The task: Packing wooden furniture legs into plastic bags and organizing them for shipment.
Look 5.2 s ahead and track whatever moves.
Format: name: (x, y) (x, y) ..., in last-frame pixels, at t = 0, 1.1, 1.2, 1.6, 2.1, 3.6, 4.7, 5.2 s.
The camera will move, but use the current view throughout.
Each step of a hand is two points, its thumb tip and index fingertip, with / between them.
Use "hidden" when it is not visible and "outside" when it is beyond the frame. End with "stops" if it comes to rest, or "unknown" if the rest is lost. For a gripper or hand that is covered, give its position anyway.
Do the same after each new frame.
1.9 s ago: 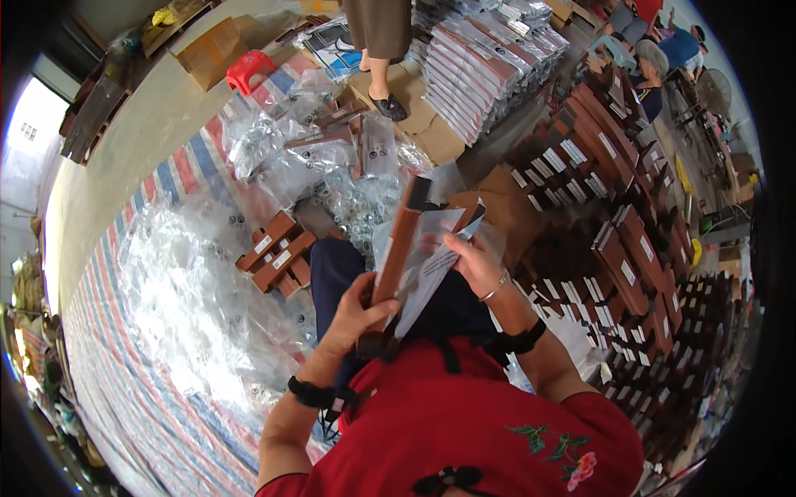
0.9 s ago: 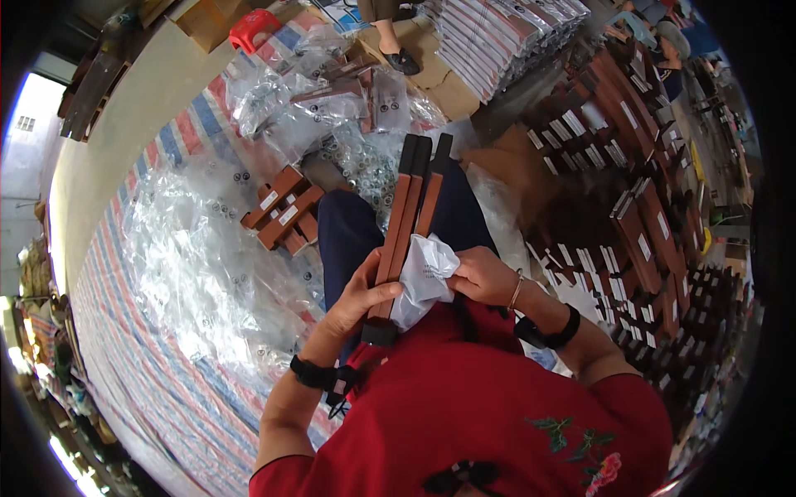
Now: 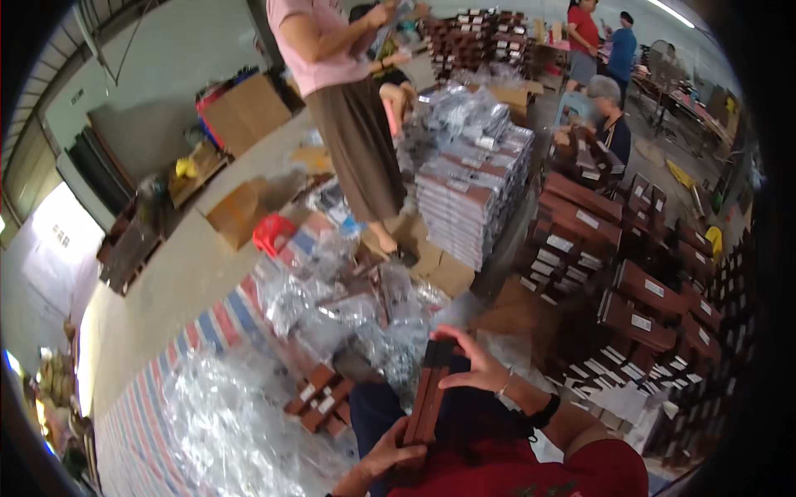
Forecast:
bundle of brown wooden legs: (429, 398) (419, 400) (417, 393) (378, 375) (294, 414) (301, 400) stops
bundle of brown wooden legs: (379, 296) (379, 296) (379, 296) (379, 296) (379, 296) (379, 291) (366, 367) (368, 359)
clear plastic bag: (397, 296) (397, 296) (397, 296) (397, 296) (397, 296) (398, 291) (392, 381) (396, 371)
left hand: (427, 445)/(422, 419) (417, 435)/(416, 412) (420, 427)/(417, 405) (392, 421)/(383, 395) (323, 431)/(301, 433) (401, 323)/(387, 329) (364, 450)/(344, 430) (381, 416)/(364, 395)
right hand: (441, 385)/(442, 327) (421, 360)/(430, 326) (421, 354)/(430, 320) (374, 346)/(377, 314) (442, 360)/(437, 346) (467, 370)/(465, 362) (468, 311)/(427, 315) (441, 403)/(423, 395)

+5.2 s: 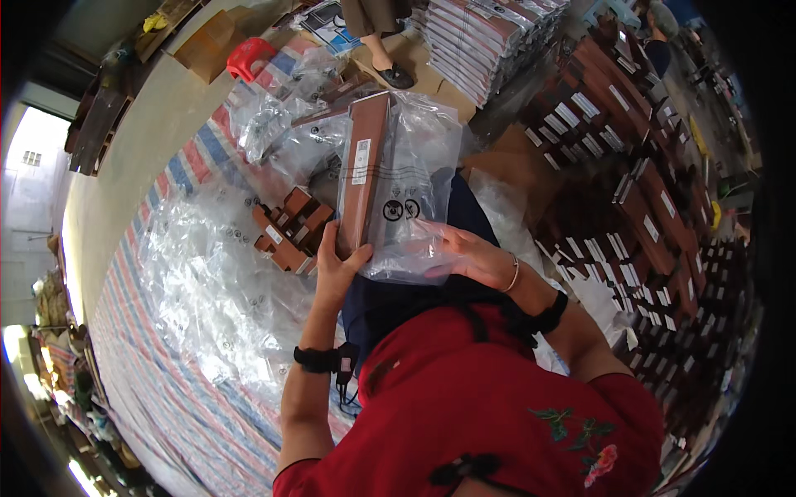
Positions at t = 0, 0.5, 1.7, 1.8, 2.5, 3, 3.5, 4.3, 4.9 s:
bundle of brown wooden legs: (363, 171) (347, 140) (421, 121) (418, 121) (465, 162) (473, 178) (445, 214) (459, 225) (443, 217)
clear plastic bag: (400, 186) (395, 165) (419, 134) (417, 134) (426, 186) (427, 201) (415, 229) (447, 225) (504, 226)
left hand: (371, 249)/(351, 223) (364, 204)/(346, 187) (375, 213)/(359, 190) (377, 215)/(362, 193) (304, 204)/(300, 197) (295, 219)/(302, 209) (350, 236)/(365, 217) (358, 210)/(375, 206) (353, 229)/(359, 211)
right hand: (446, 239)/(419, 228) (461, 293)/(453, 288) (446, 90)/(458, 56) (447, 89)/(458, 55) (544, 141)/(538, 134) (548, 164)/(541, 158) (517, 195)/(509, 187) (513, 211)/(501, 201) (559, 225)/(555, 230)

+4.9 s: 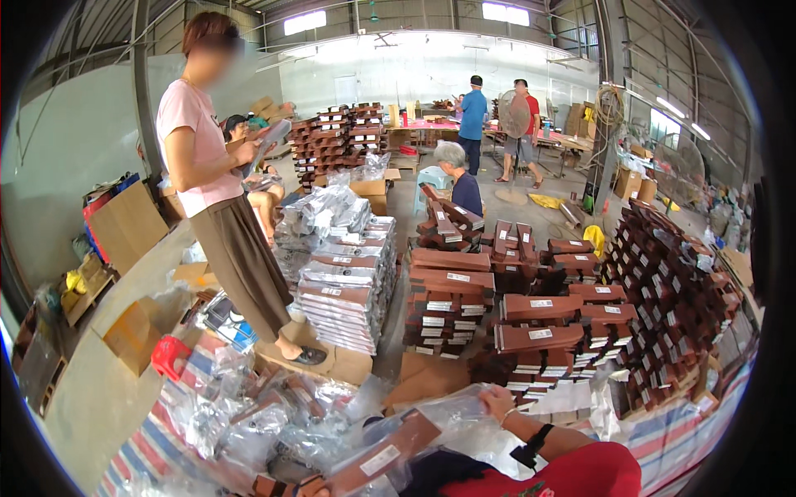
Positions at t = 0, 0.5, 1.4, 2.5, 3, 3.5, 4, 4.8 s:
bundle of brown wooden legs: (383, 456) (306, 456) (356, 489) (356, 442) (349, 454) (358, 459) (352, 462) (361, 449)
clear plastic bag: (442, 429) (507, 445) hidden hidden hidden hidden hidden hidden
white wrapping sheet: hidden hidden hidden (331, 445) (326, 456) (340, 476) (345, 473) (361, 465)
left hand: (323, 493)/(321, 479) outside/(274, 488) (293, 485)/(289, 466) (317, 447)/(321, 449) (347, 460)/(356, 442) (325, 473)/(348, 456) (320, 475)/(348, 459) (347, 469)/(353, 454)
right hand: (481, 395)/(483, 399) (552, 430)/(563, 419) (413, 488)/(392, 474) (407, 461)/(391, 466) (401, 470)/(386, 469) (398, 469)/(380, 453) (397, 479)/(387, 465) (391, 478)/(386, 449)

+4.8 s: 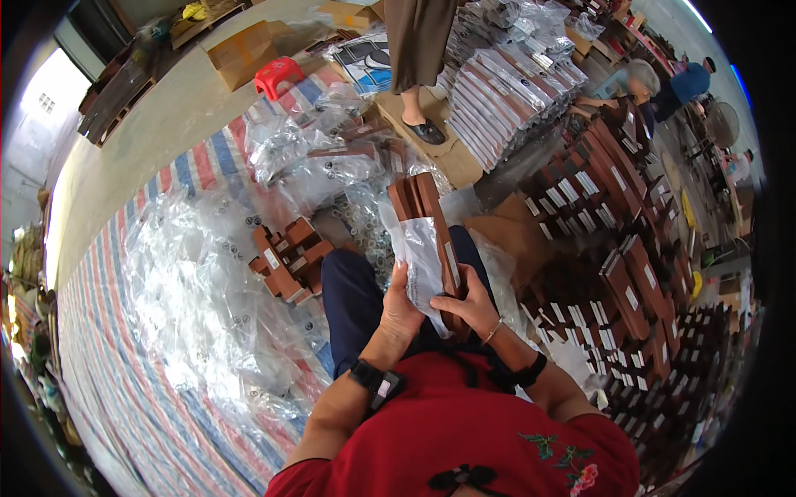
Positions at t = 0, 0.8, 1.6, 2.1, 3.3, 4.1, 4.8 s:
bundle of brown wooden legs: (432, 251) (449, 276) (415, 255) (408, 261) (450, 257) (456, 291) (449, 293)
white wrapping sheet: (418, 267) (401, 299) hidden hidden hidden hidden hidden
left hand: (403, 262)/(417, 250) (384, 283)/(396, 277) (424, 294)/(421, 279) (404, 267)/(419, 262) (426, 272)/(443, 269) (427, 299)/(452, 312) (370, 309)/(388, 294)
right hand: (435, 302)/(450, 268) (460, 306)/(444, 297) (416, 314)/(430, 279) (455, 261)/(457, 233) (510, 219)/(501, 197) (494, 236)/(470, 220) (496, 241)/(491, 243)

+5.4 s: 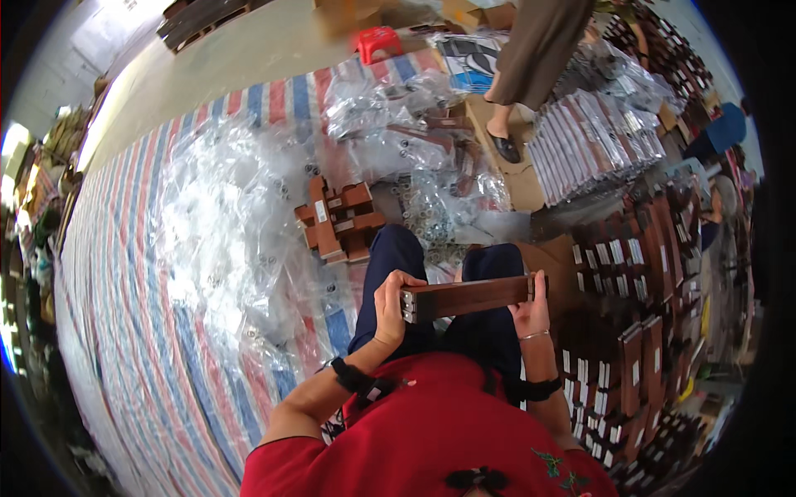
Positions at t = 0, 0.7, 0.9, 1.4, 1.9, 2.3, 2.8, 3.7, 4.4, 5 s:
bundle of brown wooden legs: (469, 297) (423, 247) (397, 211) (347, 212) (342, 229) (342, 210) stops
bundle of brown wooden legs: (420, 135) (420, 135) (420, 135) (420, 135) (420, 135) (420, 135) (420, 135) (496, 147) (527, 245) (506, 283)
clear plastic bag: (398, 153) (398, 153) (398, 153) (398, 153) (398, 153) (398, 153) (401, 162) (480, 128) (492, 241) (465, 292)
left hand: (393, 275)/(417, 286) (399, 268)/(416, 276) (382, 237)/(386, 234) (345, 229)/(340, 231) (340, 246)/(332, 246) (374, 202)/(362, 192) (431, 176)/(432, 185) (459, 161)/(469, 153) (403, 256)/(434, 264) (404, 229)/(428, 228)
right hand: (541, 274)/(531, 272) (489, 193)/(475, 177) (473, 190)/(477, 170) (496, 258)/(500, 246) (504, 261)/(506, 253) (502, 263)/(503, 255) (501, 272)/(500, 264) (492, 245)/(489, 235) (522, 300)/(510, 281) (506, 300)/(499, 308)

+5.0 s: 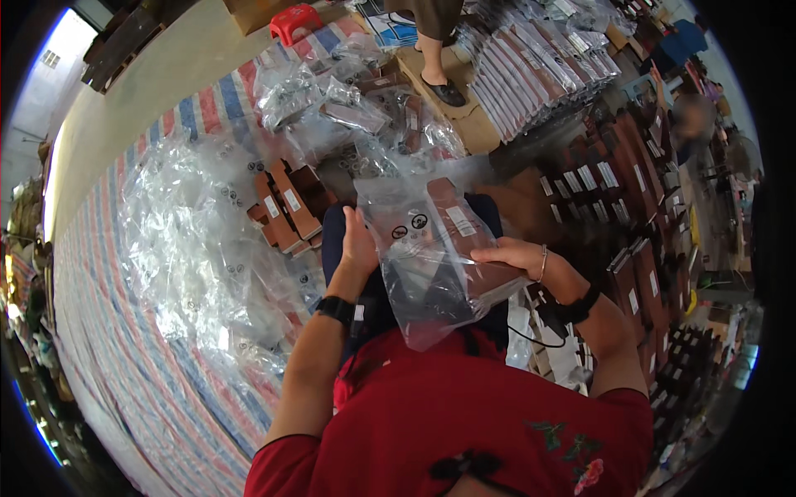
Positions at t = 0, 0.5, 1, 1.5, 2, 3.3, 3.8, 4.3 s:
bundle of brown wooden legs: (470, 236) (427, 231) (442, 223) (482, 190) (515, 225) (467, 268) (377, 214) (407, 224)
clear plastic bag: (429, 255) (403, 228) (423, 233) (467, 210) (480, 231) (453, 264) (467, 327) (497, 319)
left hand: (351, 204)/(378, 196) (404, 201)/(421, 202) (410, 207)/(434, 206) (422, 240)/(435, 245) (371, 201)/(369, 198) (396, 266)/(402, 239) (308, 224)/(311, 201) (350, 221)/(351, 193)
right hand: (474, 255)/(471, 262) (479, 260)/(484, 213) (478, 236)/(493, 218) (528, 189)/(544, 155) (594, 224)/(597, 191) (555, 262)/(552, 255) (499, 367)/(500, 369) (527, 300)/(531, 289)

